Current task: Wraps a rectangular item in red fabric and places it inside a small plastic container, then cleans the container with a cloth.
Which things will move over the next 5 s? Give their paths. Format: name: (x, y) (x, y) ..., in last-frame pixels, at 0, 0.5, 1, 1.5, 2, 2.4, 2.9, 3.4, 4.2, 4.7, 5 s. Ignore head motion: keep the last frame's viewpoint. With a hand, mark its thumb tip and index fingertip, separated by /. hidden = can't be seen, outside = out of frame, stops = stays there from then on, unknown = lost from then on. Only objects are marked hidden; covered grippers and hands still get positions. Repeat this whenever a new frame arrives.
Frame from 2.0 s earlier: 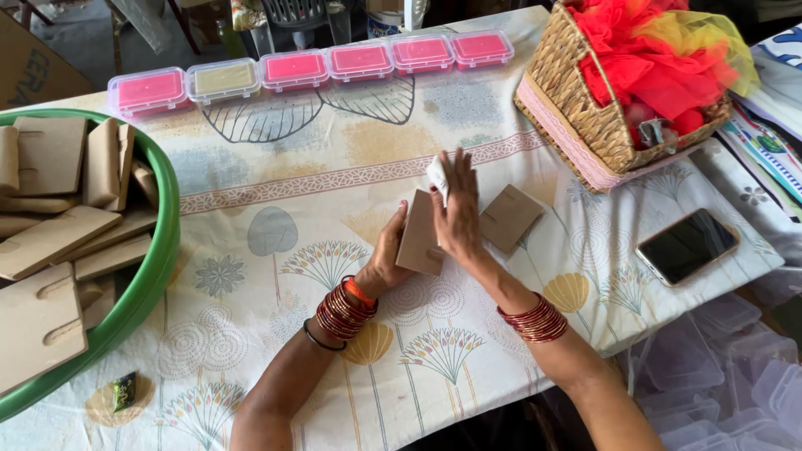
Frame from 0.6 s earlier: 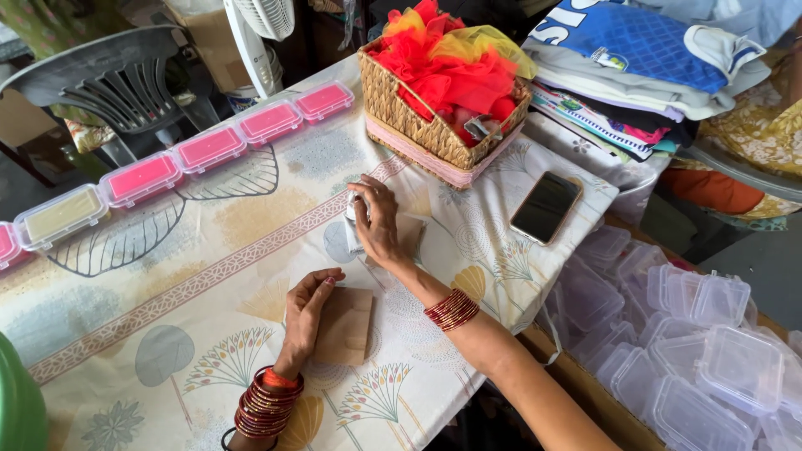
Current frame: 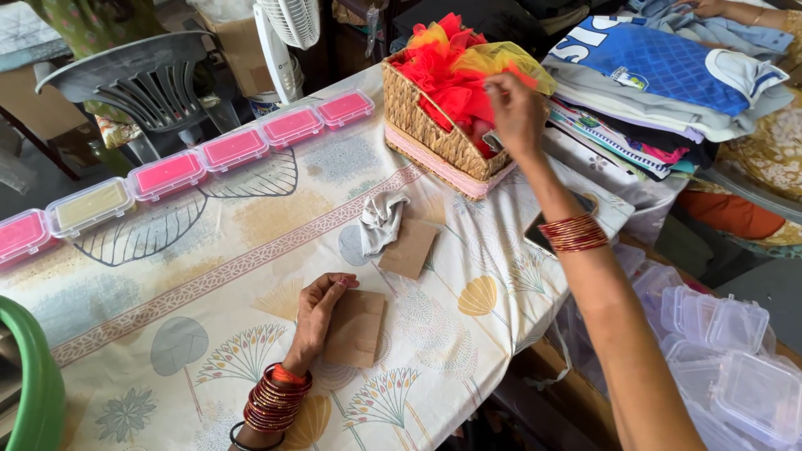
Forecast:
sheer red fabric square: (501, 98) (499, 99) (485, 80) (490, 76) (339, 272) (261, 294) (271, 301) (276, 298) (251, 290) (245, 292) (284, 313)
brown slotted wooden block: (355, 328) (355, 328) (355, 328) (355, 328) (355, 328) (355, 328) (354, 314) (426, 313) stops
left hand: (341, 282)/(354, 280) (343, 282)/(356, 281) (344, 281)/(356, 281) (337, 274)/(352, 269) (326, 312)/(256, 256) (198, 330)/(195, 320) (215, 341)/(189, 323) (218, 341)/(192, 321) (201, 340)/(158, 327) (162, 347)/(148, 317) (116, 379)/(126, 351)
right hand: (488, 84)/(485, 82) (497, 123)/(505, 122) (522, 51)/(527, 49) (502, 3)/(504, 9) (342, 161)/(323, 169) (325, 220)/(312, 217) (329, 395)/(303, 362) (360, 304)/(371, 294) (330, 283)/(313, 256) (316, 247)/(316, 242) (332, 240)/(318, 233)

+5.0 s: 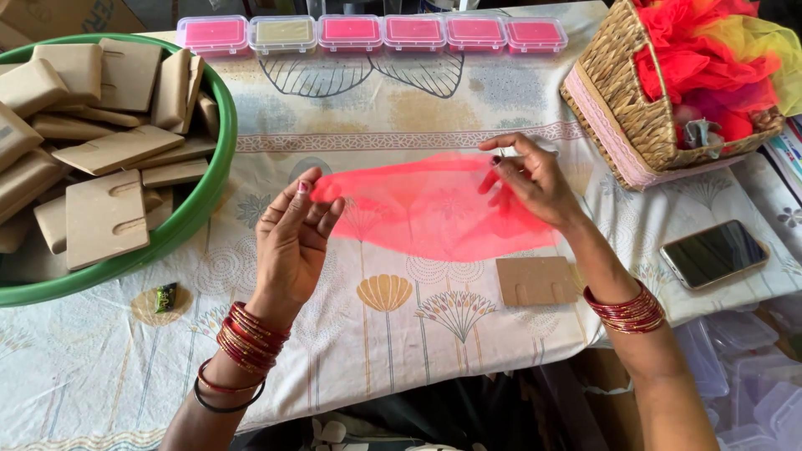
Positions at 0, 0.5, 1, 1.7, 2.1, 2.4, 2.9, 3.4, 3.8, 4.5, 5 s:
sheer red fabric square: (432, 207) (422, 227) (305, 326) (329, 354) (363, 322) (375, 305) (414, 278) (416, 218) (420, 210) (424, 215) (413, 210)
left hand: (300, 190)/(310, 174) (336, 215)/(332, 187) (328, 206)/(313, 196) (415, 209)/(411, 211) (421, 170)/(410, 172) (392, 155)/(377, 164) (349, 176)/(345, 189) (337, 140)/(329, 147) (341, 138)/(349, 125) (416, 178)/(395, 134) (449, 180)/(446, 146)
right hand: (496, 163)/(485, 152) (474, 184)/(464, 182) (481, 221)/(473, 209) (414, 252)/(397, 219) (417, 282)/(405, 277) (443, 279)/(437, 274) (491, 189)/(487, 182) (457, 123)/(460, 120) (464, 114)/(461, 101) (461, 140)/(471, 111) (490, 211)/(486, 200)

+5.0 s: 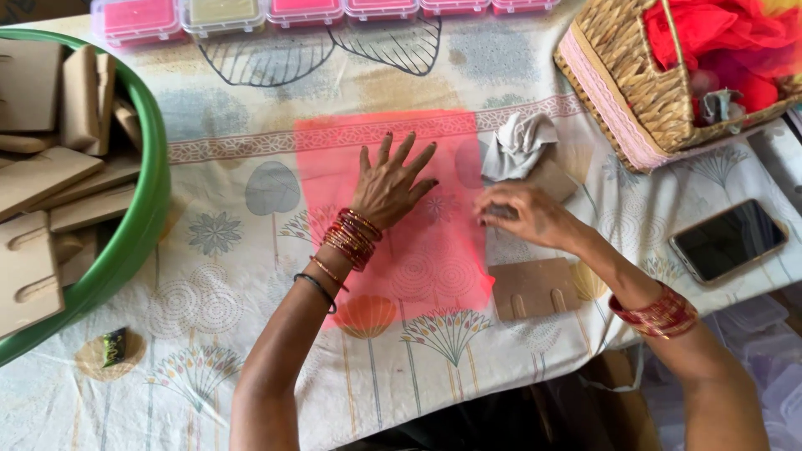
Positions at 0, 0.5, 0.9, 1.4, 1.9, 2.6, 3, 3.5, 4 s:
brown slotted wooden block: (534, 288) (511, 289) (588, 293) (592, 281) stops
left hand: (435, 183)/(430, 142) (436, 185)/(437, 151) (436, 185)/(436, 151) (437, 186)/(437, 150) (437, 184)/(435, 145) (352, 327)/(352, 312) (344, 318)/(346, 308) stops
right hand: (483, 217)/(478, 204) (486, 304)/(475, 261) (547, 256)/(539, 243) (502, 272)/(498, 263) (504, 301)/(509, 281) (485, 295)/(475, 282) (504, 278)/(492, 272) (490, 313)/(497, 304) (490, 288)/(491, 279)

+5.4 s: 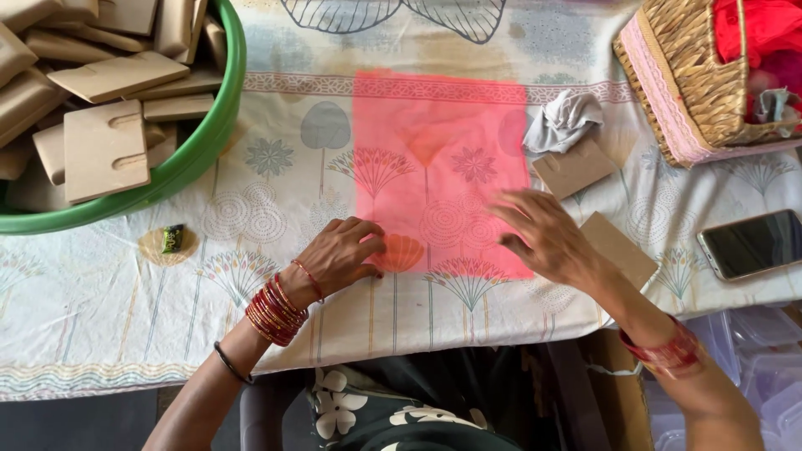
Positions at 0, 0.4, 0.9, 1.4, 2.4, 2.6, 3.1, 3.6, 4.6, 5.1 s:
brown slotted wooden block: (618, 253) (618, 253) (618, 253) (618, 253) (618, 253) (618, 253) (618, 253) (618, 253) (606, 254) (536, 181)
brown slotted wooden block: (574, 168) (574, 168) (574, 168) (559, 170) (521, 168) (460, 142) (422, 156) (406, 153) (406, 144) (406, 144)
left hand: (379, 276)/(379, 250) (405, 226)/(396, 211) (422, 254)/(409, 196) (437, 223)/(413, 162) (418, 146)/(412, 114) (387, 134)/(388, 109) (385, 134)/(392, 119) (384, 133)/(393, 119) (392, 138)/(402, 127) (434, 178)/(437, 146)
right hand: (495, 241)/(492, 212) (464, 239)/(455, 194) (474, 232)/(479, 181) (559, 178)/(555, 149) (535, 195)/(523, 135) (489, 151)/(446, 152) (462, 151)/(424, 144) (439, 195)/(428, 128) (593, 292)/(604, 221) (527, 219)/(550, 142)

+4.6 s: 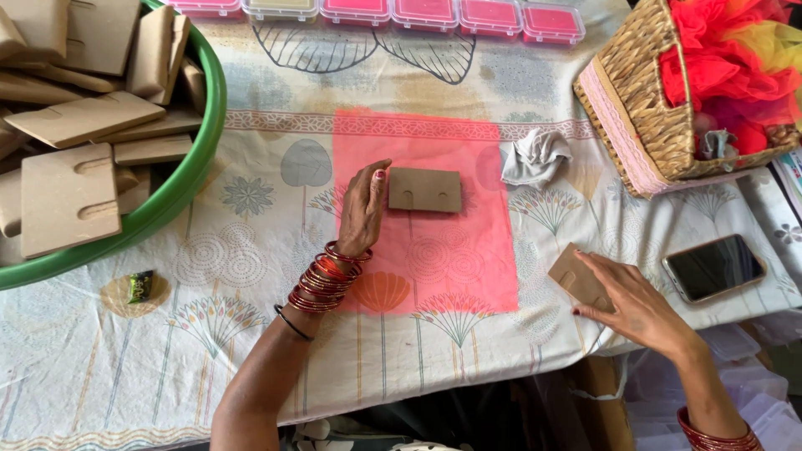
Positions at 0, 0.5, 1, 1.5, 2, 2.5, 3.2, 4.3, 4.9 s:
brown slotted wooden block: (583, 278) (518, 212) (446, 193) (436, 190) (429, 180) (423, 191) stops
left hand: (378, 173)/(385, 162) (420, 211)/(424, 181) (404, 194)/(405, 165) (401, 193)/(405, 165) (350, 169)/(360, 161) (364, 172)/(374, 156) (404, 200)/(394, 161) (386, 214)/(393, 168) (388, 216)/(395, 171)
right hand: (575, 316)/(579, 247) (511, 249)/(530, 177) (444, 232)/(469, 164) (414, 230)/(437, 153) (437, 216)/(446, 134) (435, 222)/(433, 159) (457, 227)/(455, 162) stops

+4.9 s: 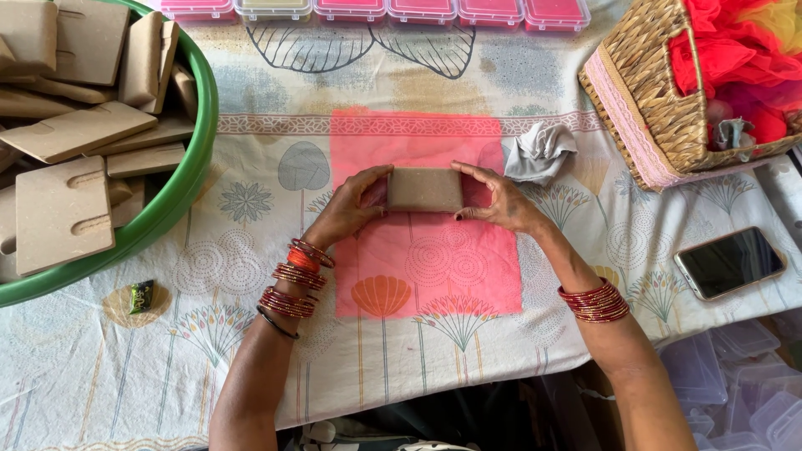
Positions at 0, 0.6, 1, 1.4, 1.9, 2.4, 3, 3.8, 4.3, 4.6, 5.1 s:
sheer red fabric square: (424, 217) (424, 217) (424, 217) (432, 217) (431, 219) (435, 240) (429, 237) (424, 236) (425, 229) (426, 227) (429, 234)
left hand: (387, 214)/(393, 168) (387, 216)/(395, 165) (380, 183)/(388, 154) (389, 132)/(382, 105) (389, 131)/(385, 124) (383, 177)/(389, 159) (354, 219)/(361, 219) (411, 210)/(406, 163) (414, 209)/(412, 150) (414, 189)/(411, 158) (418, 200)/(421, 162)
right hand: (457, 221)/(453, 163) (456, 219)/(454, 161) (466, 183)/(467, 142) (468, 130)/(470, 99) (470, 134)/(473, 123) (479, 183)/(475, 157) (492, 209)/(484, 209) (441, 208)/(431, 153) (440, 207)/(432, 152) (441, 210)/(436, 153) (452, 190)/(438, 156)

